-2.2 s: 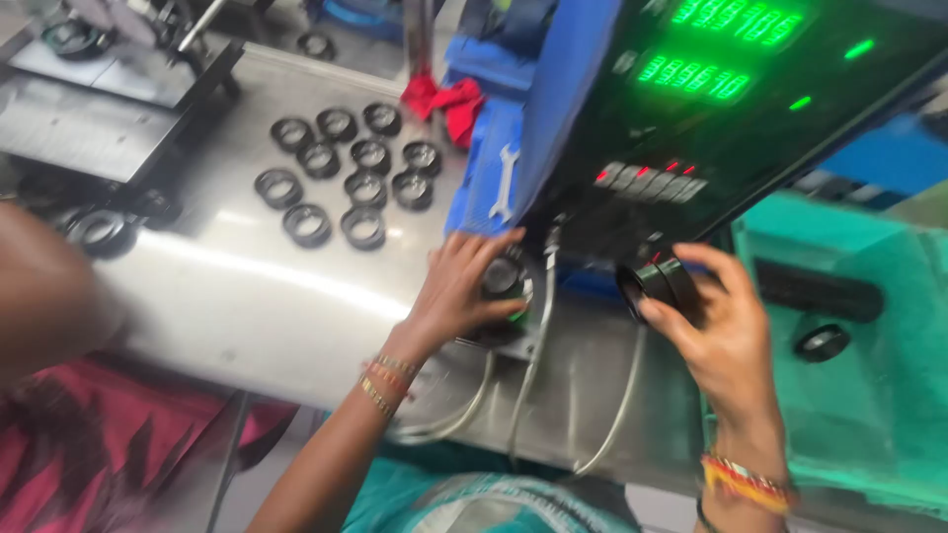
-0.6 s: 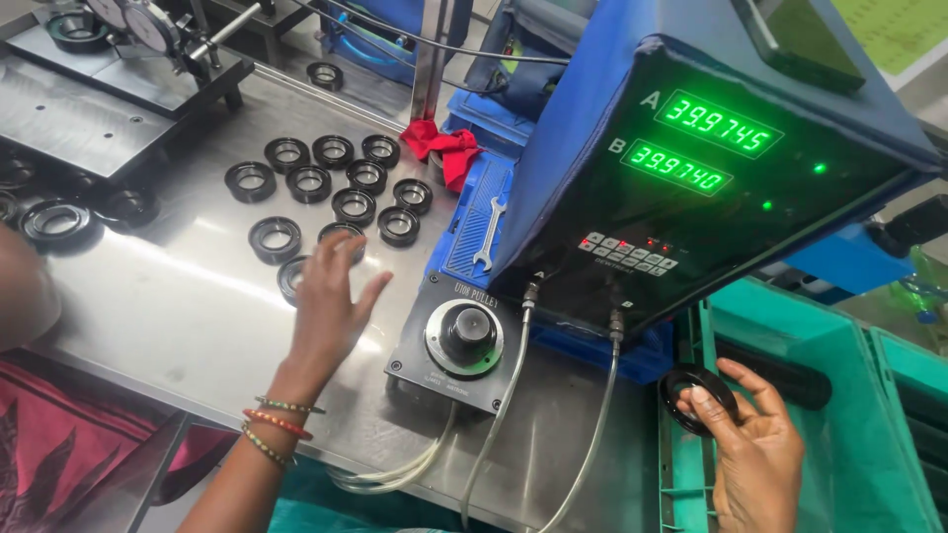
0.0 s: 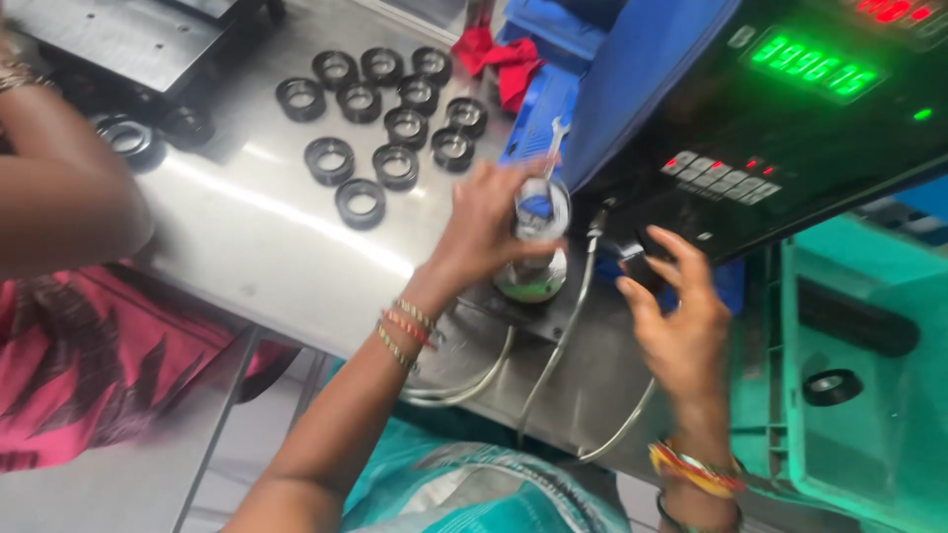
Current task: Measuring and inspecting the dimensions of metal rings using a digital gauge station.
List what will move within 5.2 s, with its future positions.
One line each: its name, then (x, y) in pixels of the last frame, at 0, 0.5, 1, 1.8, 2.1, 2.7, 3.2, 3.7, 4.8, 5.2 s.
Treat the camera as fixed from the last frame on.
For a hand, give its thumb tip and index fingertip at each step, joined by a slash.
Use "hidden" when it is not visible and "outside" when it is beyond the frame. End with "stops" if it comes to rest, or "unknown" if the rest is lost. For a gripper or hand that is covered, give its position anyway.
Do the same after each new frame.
black metal ring: (539, 210) (423, 201) (401, 132) stops
black metal ring: (644, 264) (535, 252) (523, 221) (537, 230) (544, 241) (408, 210) (418, 125) stops
black metal ring: (831, 388) (831, 388) (831, 388) outside (851, 245) (531, 236) (514, 229) (514, 229) (529, 216) (518, 182)
black metal ring: hidden hidden hidden hidden hidden hidden hidden hidden (893, 263) (598, 232)
left hand: (557, 252)/(548, 158) (442, 234)/(433, 166) (515, 213)/(500, 165) (555, 272)/(539, 186) (560, 278)/(562, 196) (433, 238)/(412, 166) (362, 170)/(364, 131) (514, 207)/(513, 177) (542, 254)/(540, 175) (529, 230)/(526, 130)
right hand: (620, 282)/(655, 231) (542, 297)/(536, 280) (863, 306)/(895, 333) outside (806, 279)/(855, 250) (504, 271)/(545, 165) (533, 270)/(550, 204) (787, 285)/(797, 242) (860, 275)/(897, 248) (570, 255)/(591, 212)

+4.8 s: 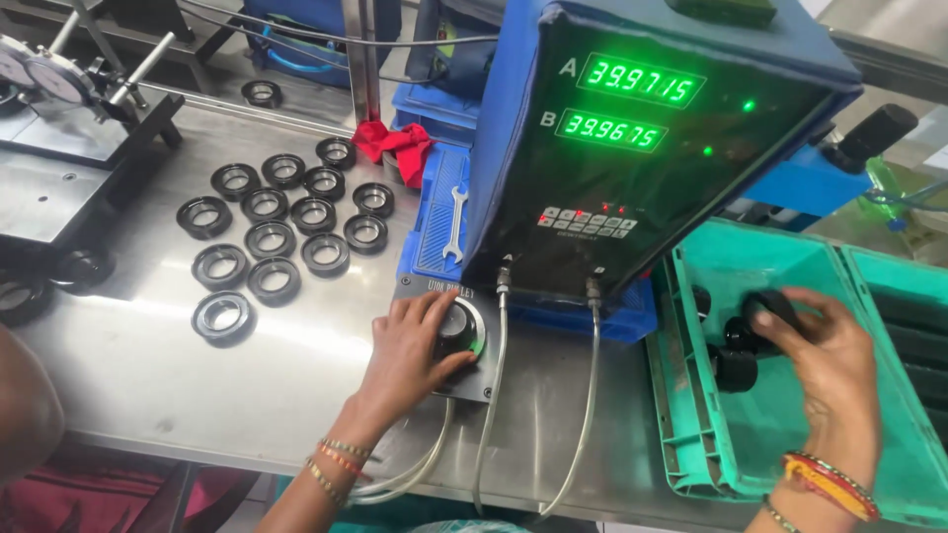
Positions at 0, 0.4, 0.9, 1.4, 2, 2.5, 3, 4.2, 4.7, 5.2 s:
black metal ring: (452, 326) (425, 303) (315, 332) (278, 332) stops
black metal ring: (770, 314) (491, 345) (439, 364) (464, 339) (464, 339) (460, 357) (358, 345) (324, 308) stops
black metal ring: hidden hidden hidden hidden (792, 335) (608, 312) (475, 362) (470, 332) (462, 307) (337, 362)
black metal ring: hidden hidden hidden hidden hidden hidden hidden (758, 367) (561, 339) (479, 362)
left hand: (471, 359)/(453, 288) (448, 343)/(423, 258) (337, 357)/(315, 301) (434, 338)/(413, 295) (395, 314)/(359, 272) (484, 381)/(482, 298) (388, 369)/(366, 303) (493, 382)/(473, 290) (484, 350)/(463, 265) (356, 393)/(339, 347)
right hand: (759, 323)/(782, 293) (488, 361)/(499, 317) (479, 403)/(468, 367) (748, 343)/(763, 333) (805, 328)/(827, 311) (592, 348)/(624, 272) (479, 398)/(462, 347) (760, 363)/(781, 345) (537, 356)/(563, 296) (476, 411)/(465, 379)

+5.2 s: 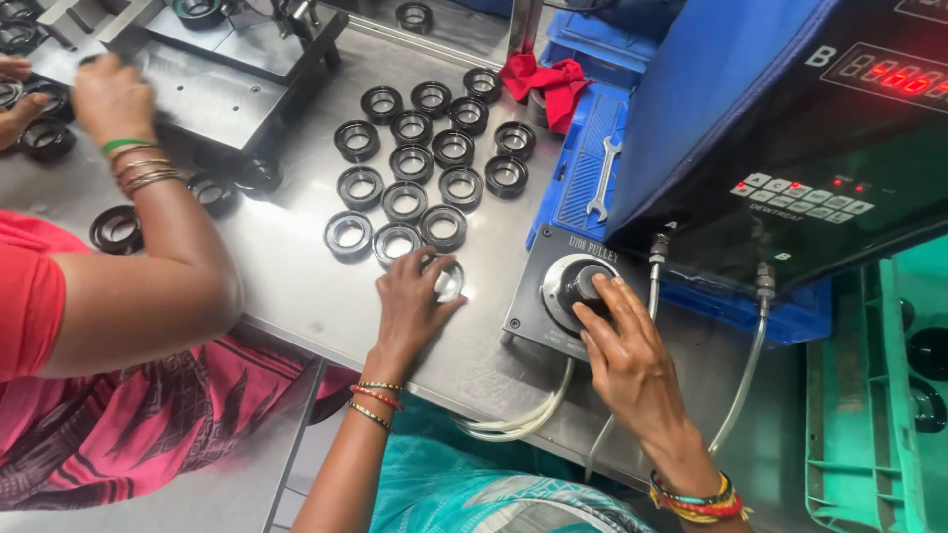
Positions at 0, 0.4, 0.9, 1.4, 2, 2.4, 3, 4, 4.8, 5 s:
black metal ring: (441, 277) (398, 257) stops
black metal ring: (587, 289) (580, 283) (580, 283) (580, 283) (580, 283) (580, 283) (580, 283) (580, 283) (567, 276) (576, 270)
left hand: (463, 304)/(451, 258) (443, 281)/(466, 247) (504, 195)/(487, 155) (513, 190)/(488, 124) (523, 192)/(487, 141) (489, 174)/(486, 137) (589, 236)/(574, 217) (545, 268)/(532, 247) (603, 304)/(577, 225) (602, 306)/(589, 226)
right hand: (587, 331)/(580, 298) (769, 335)/(780, 320) (909, 388)/(912, 387) (885, 392)/(892, 393) (898, 401)/(901, 403) (903, 408)/(909, 409) (867, 380)/(875, 381) (867, 380)/(873, 378) (849, 383)/(872, 380) (848, 378)/(872, 372)

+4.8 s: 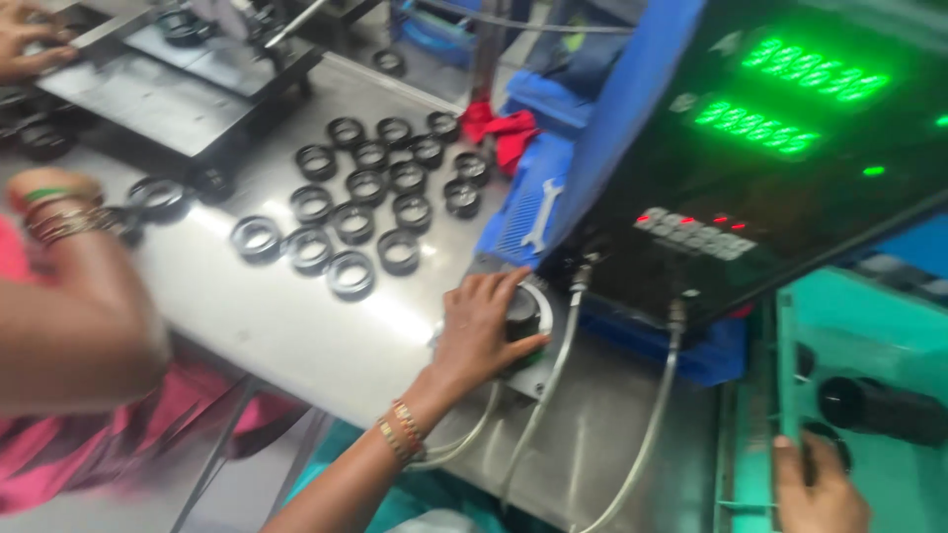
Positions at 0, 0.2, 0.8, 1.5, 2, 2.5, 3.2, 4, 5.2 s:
black metal ring: (517, 312) (526, 308) (430, 254) (386, 260) (390, 231) stops
black metal ring: (824, 447) (824, 447) (824, 447) (824, 447) (824, 447) (826, 408) (915, 384) (514, 280) (535, 283)
left hand: (547, 342)/(527, 264) (547, 343)/(539, 266) (468, 278)/(436, 206) (395, 298)/(399, 250) (431, 318)/(447, 301) (444, 298)/(456, 289) (450, 301)/(464, 291) (451, 307)/(465, 300) (557, 321)/(537, 225)
right hand: (783, 444)/(805, 443) (781, 438)/(805, 434) (818, 421)/(826, 424) unknown

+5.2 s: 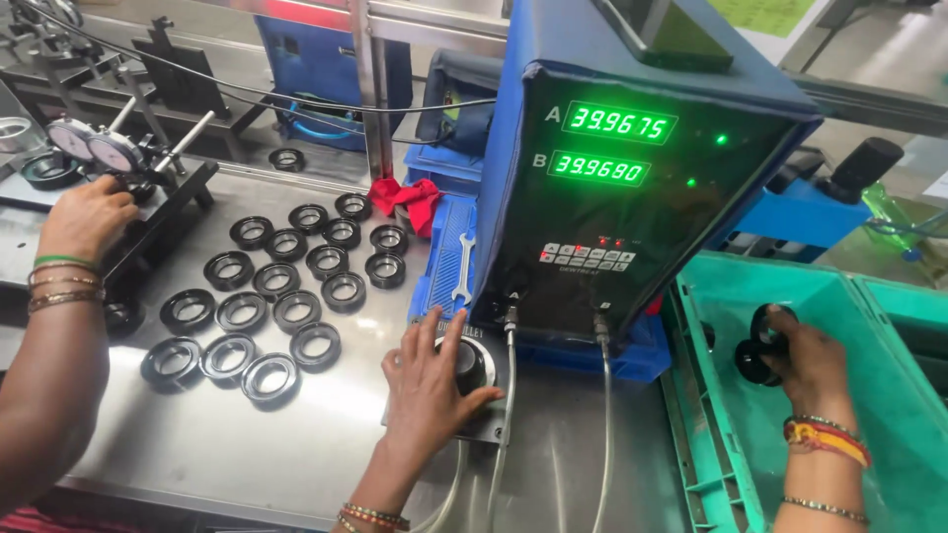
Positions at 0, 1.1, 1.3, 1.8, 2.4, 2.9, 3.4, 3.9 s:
black metal ring: (464, 364) (401, 331) (353, 392) (326, 391) (287, 390) stops
black metal ring: (773, 329) (505, 376) (466, 374) (456, 372) (471, 360) (469, 369) (376, 340) (341, 362)
black metal ring: hidden hidden hidden hidden hidden (802, 304) (477, 380) (454, 392)
left hand: (495, 393)/(454, 308) (442, 362)/(402, 288) (386, 409)/(351, 346) (322, 389)/(322, 344) (492, 377)/(463, 327) (492, 400)/(465, 324) (412, 361)/(369, 303) (352, 385)/(333, 333)
right hand: (774, 310)/(774, 320) (476, 413)/(500, 348) (438, 417)/(456, 325) (440, 414)/(445, 343) (710, 315)/(711, 334) (800, 301)/(807, 297) (462, 409)/(473, 339) (585, 344)/(584, 307)

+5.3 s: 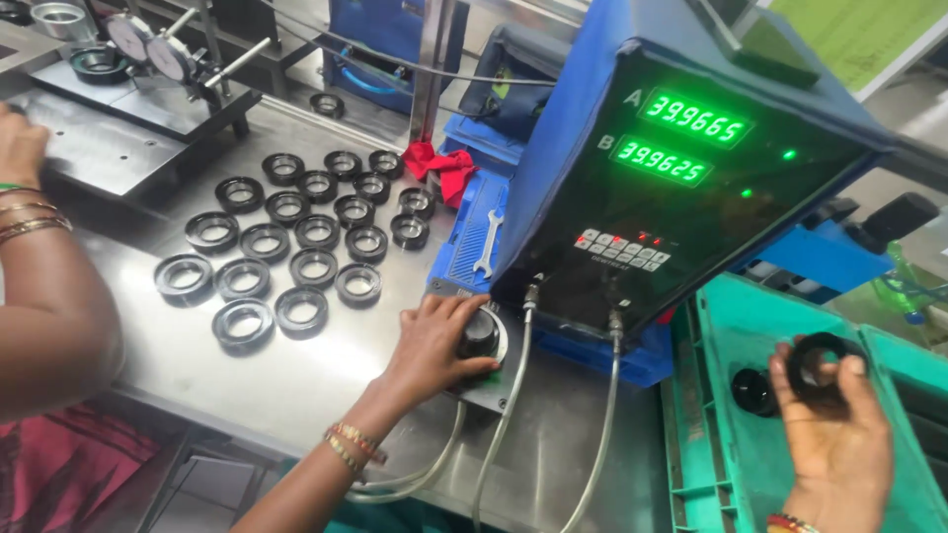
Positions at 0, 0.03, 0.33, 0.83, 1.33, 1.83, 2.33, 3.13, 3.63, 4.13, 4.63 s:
black metal ring: (474, 333) (477, 335) (482, 322) (338, 334) (334, 317) (331, 302) stops
black metal ring: (822, 367) (809, 370) (570, 352) (474, 350) (490, 333) (486, 328) (496, 326) (354, 339) (338, 334) (319, 329) (319, 329)
black metal ring: hidden hidden hidden hidden hidden (767, 435) (792, 353) (487, 344) (481, 332) stops
left hand: (494, 370)/(485, 294) (494, 372)/(489, 295) (494, 358)/(483, 279) (356, 356)/(347, 301) (381, 317)/(389, 293) (512, 364)/(490, 273) (484, 331)/(471, 286) (382, 367)/(362, 301) (316, 349)/(339, 300) (456, 332)/(458, 297) (475, 355)/(454, 270)
right hand: (857, 361)/(843, 357) (838, 365)/(823, 362) (530, 374)/(572, 321) (473, 374)/(492, 317) (799, 390)/(794, 363) (760, 411)/(777, 425) (789, 360)/(808, 348) (469, 385)/(472, 363) (621, 322)/(625, 312) (778, 409)/(792, 375) (745, 417)/(775, 429)

